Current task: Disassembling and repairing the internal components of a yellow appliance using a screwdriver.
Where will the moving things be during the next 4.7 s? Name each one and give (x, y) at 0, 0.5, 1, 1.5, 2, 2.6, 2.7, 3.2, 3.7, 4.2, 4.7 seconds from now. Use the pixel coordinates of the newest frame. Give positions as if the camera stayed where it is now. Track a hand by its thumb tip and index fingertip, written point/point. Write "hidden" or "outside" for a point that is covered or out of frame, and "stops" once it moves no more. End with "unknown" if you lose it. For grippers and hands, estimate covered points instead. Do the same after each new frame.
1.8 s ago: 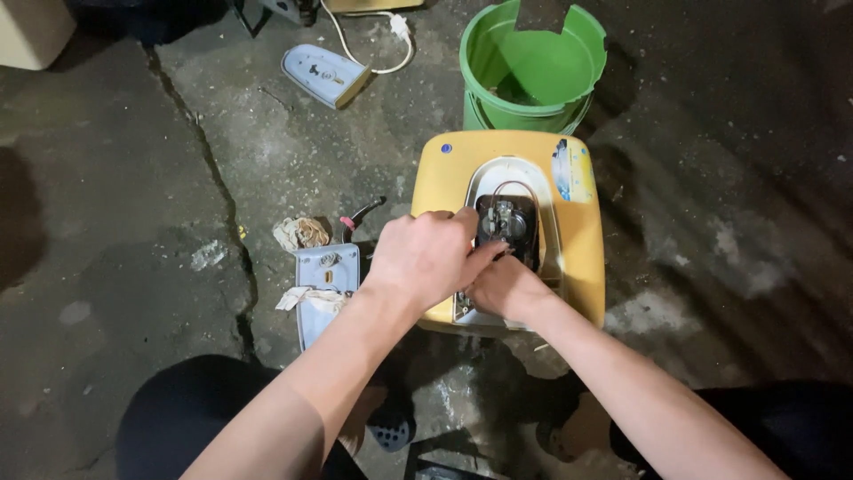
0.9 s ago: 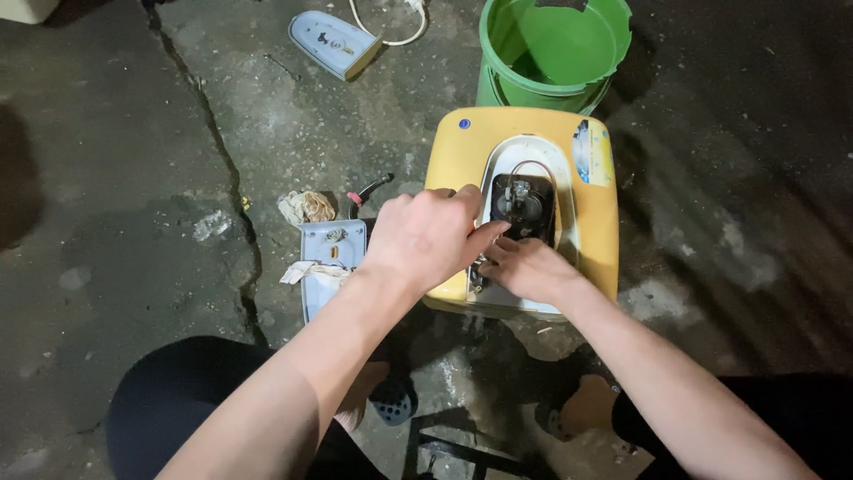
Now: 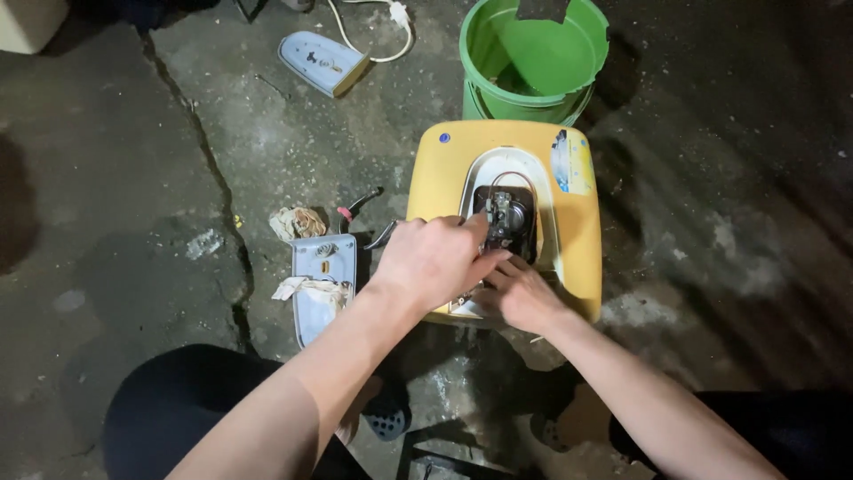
left hand: (493, 260)/(467, 244) (497, 272)/(486, 251) (500, 288)/(505, 262) (502, 288)/(505, 263) (492, 290)/(507, 261) (482, 283)/(506, 255) (479, 281)/(501, 249) (473, 279)/(489, 253) (481, 282)/(496, 259) (478, 277)/(499, 250) (481, 279)/(504, 250)
right hand: (474, 298)/(483, 297) (479, 299)/(482, 289) (485, 298)/(489, 289) (483, 296)/(488, 289) (479, 299)/(484, 293) (482, 299)/(488, 294) (482, 301)/(488, 297) (478, 306)/(481, 300) (484, 288)/(492, 295) (481, 277)/(497, 292) (488, 271)/(499, 289)

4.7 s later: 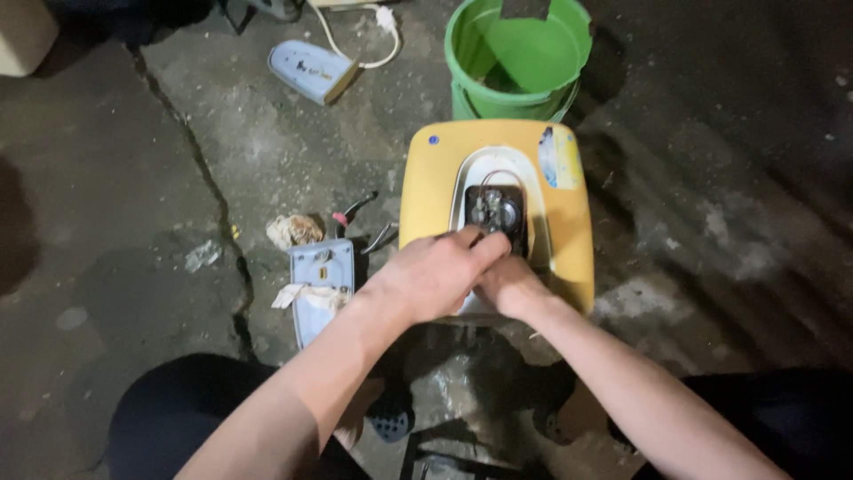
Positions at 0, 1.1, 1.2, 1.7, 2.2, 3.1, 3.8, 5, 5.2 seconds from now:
left hand: (471, 276)/(493, 247) (481, 286)/(508, 261) (478, 281)/(507, 259) (481, 284)/(512, 263) (479, 284)/(500, 264) (458, 275)/(489, 246) (463, 267)/(486, 246) (475, 272)/(474, 246) (477, 270)/(482, 244)
right hand: (481, 269)/(492, 288) (478, 271)/(488, 285) (477, 270)/(488, 285) (475, 270)/(486, 284) (477, 270)/(487, 281) (483, 266)/(491, 275) (478, 270)/(485, 278) (513, 265)/(505, 228) (512, 276)/(516, 255)

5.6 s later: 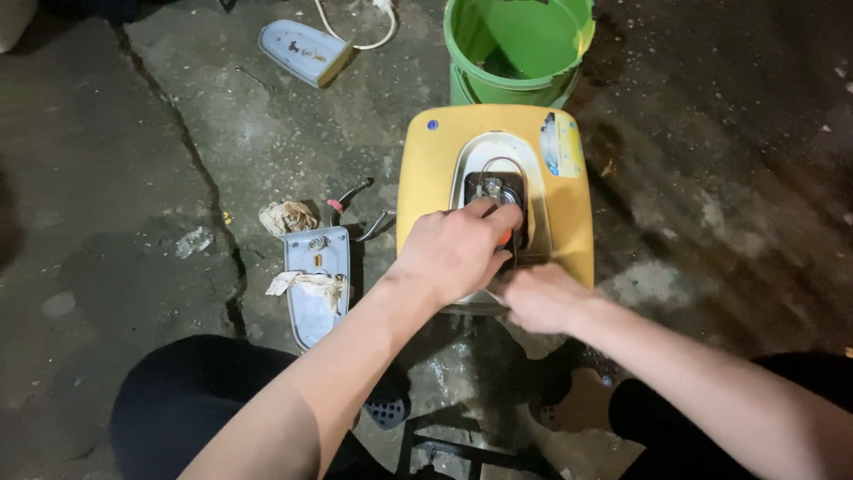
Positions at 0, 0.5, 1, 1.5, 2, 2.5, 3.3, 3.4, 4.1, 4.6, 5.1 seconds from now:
screwdriver with orange-capped handle: (504, 237) (505, 242) hidden hidden hidden hidden hidden hidden hidden (485, 239) (475, 230)
left hand: (498, 255)/(508, 220) (492, 261)/(511, 212) (477, 262)/(505, 221) (483, 256)/(491, 224) (484, 255)/(498, 219) (489, 257)/(491, 227) (478, 264)/(489, 233) (478, 265)/(489, 235) (478, 270)/(492, 237) (484, 259)/(477, 231) (481, 251)/(458, 222)
right hand: (516, 319)/(526, 311) (501, 322)/(508, 311) (502, 320)/(513, 313) (512, 307)/(492, 280) (514, 307)/(518, 300) (499, 299)/(506, 293) (496, 291)/(504, 289) (494, 291)/(506, 294) (481, 299)/(487, 288) (493, 306)/(505, 300) (514, 297)/(501, 258)

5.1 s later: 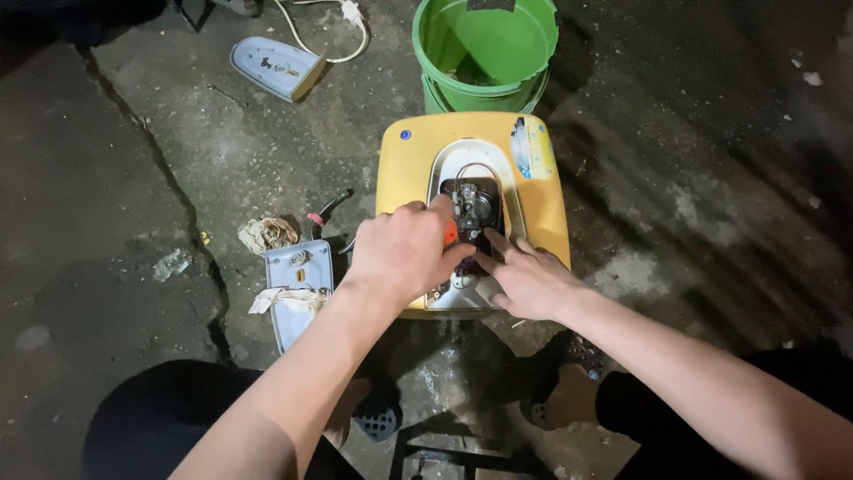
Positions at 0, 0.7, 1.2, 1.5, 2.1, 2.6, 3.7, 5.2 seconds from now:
screwdriver with orange-capped handle: (449, 233) (451, 239) (454, 238) (453, 237) (452, 244) (457, 240) (466, 241) (460, 247)
left hand: (456, 254)/(432, 226) (456, 257)/(436, 224) (456, 258)/(437, 224) (459, 255)/(438, 227) (458, 261)/(436, 236) (461, 258)/(440, 235) (467, 257)/(451, 225) (460, 266)/(448, 229)
right hand: (494, 297)/(480, 259) (479, 253)/(474, 239) (485, 229)/(484, 232) (483, 234)/(484, 236) (487, 247)/(475, 250) (469, 239)/(483, 237) (489, 253)/(494, 254) (482, 238)/(486, 242)

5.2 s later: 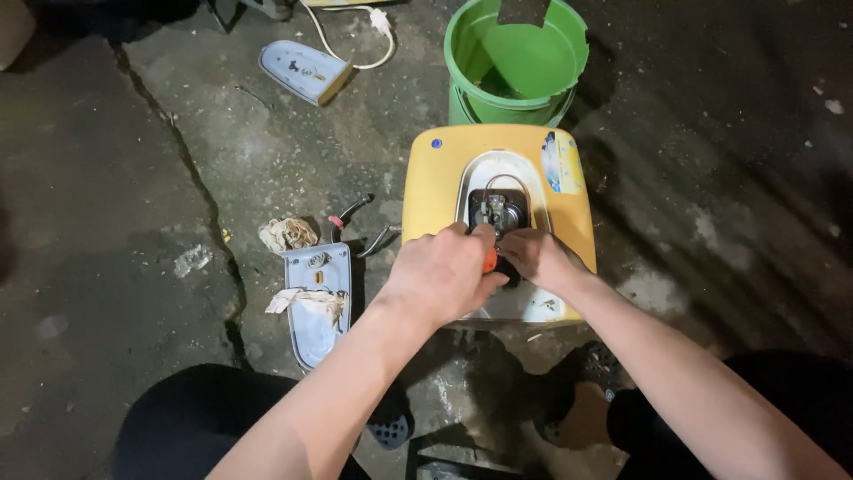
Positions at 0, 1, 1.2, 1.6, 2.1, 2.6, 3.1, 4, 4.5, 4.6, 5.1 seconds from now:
left hand: (489, 279)/(476, 242) (491, 271)/(473, 243) (489, 272)/(470, 246) (488, 274)/(472, 240) (484, 274)/(490, 228) (497, 274)/(467, 246) (483, 267)/(487, 253) (503, 295)/(514, 279) (477, 291)/(486, 254) (490, 273)/(473, 242) (491, 277)/(498, 248)
right hand: (501, 251)/(505, 255) (492, 256)/(503, 252) (501, 263)/(506, 263) (518, 291)/(529, 274) (547, 279)/(533, 239) (497, 320)/(503, 302) (480, 308)/(491, 303) (476, 306)/(480, 303) (472, 312)/(475, 302) (476, 315)/(477, 302) (477, 318)/(477, 299)

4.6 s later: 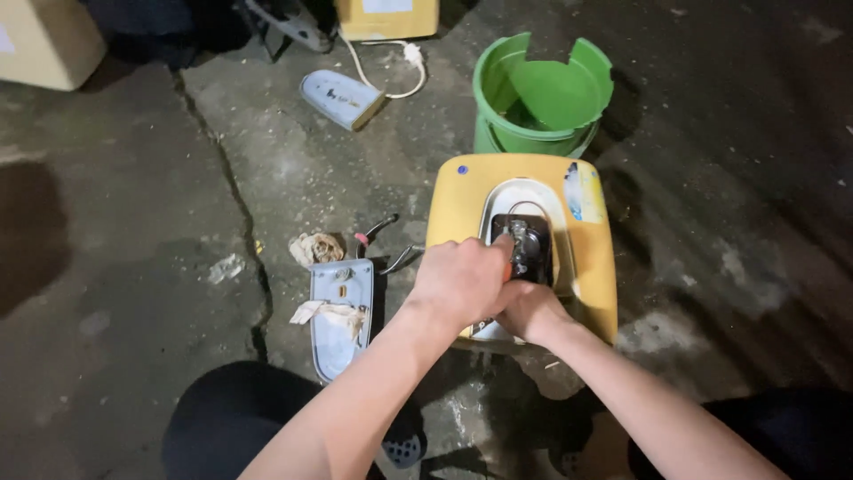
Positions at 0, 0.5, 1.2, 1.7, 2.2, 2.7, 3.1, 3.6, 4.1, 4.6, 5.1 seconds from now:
screwdriver with orange-capped handle: (508, 271) (502, 272) (493, 274) (503, 282) (496, 273) (500, 273) (502, 273) (506, 277) (484, 273) (468, 276) (483, 296)
left hand: (510, 286)/(495, 257) (512, 290)/(519, 263) (489, 294)/(495, 259) (491, 299)/(507, 270) (494, 305)/(520, 279) (491, 296)/(518, 257) (495, 293)/(520, 247) (506, 307)/(508, 242) (493, 294)/(473, 260) (500, 298)/(468, 258) (505, 307)/(492, 275)
right hand: (493, 330)/(495, 318) (494, 333)/(495, 314) (524, 286)/(520, 269) (496, 302)/(506, 308) (492, 311)/(501, 307) (493, 308)/(502, 298) (507, 304)/(509, 281) (510, 309)/(514, 274) (504, 299)/(499, 276) (505, 304)/(507, 297) (495, 310)/(495, 291)

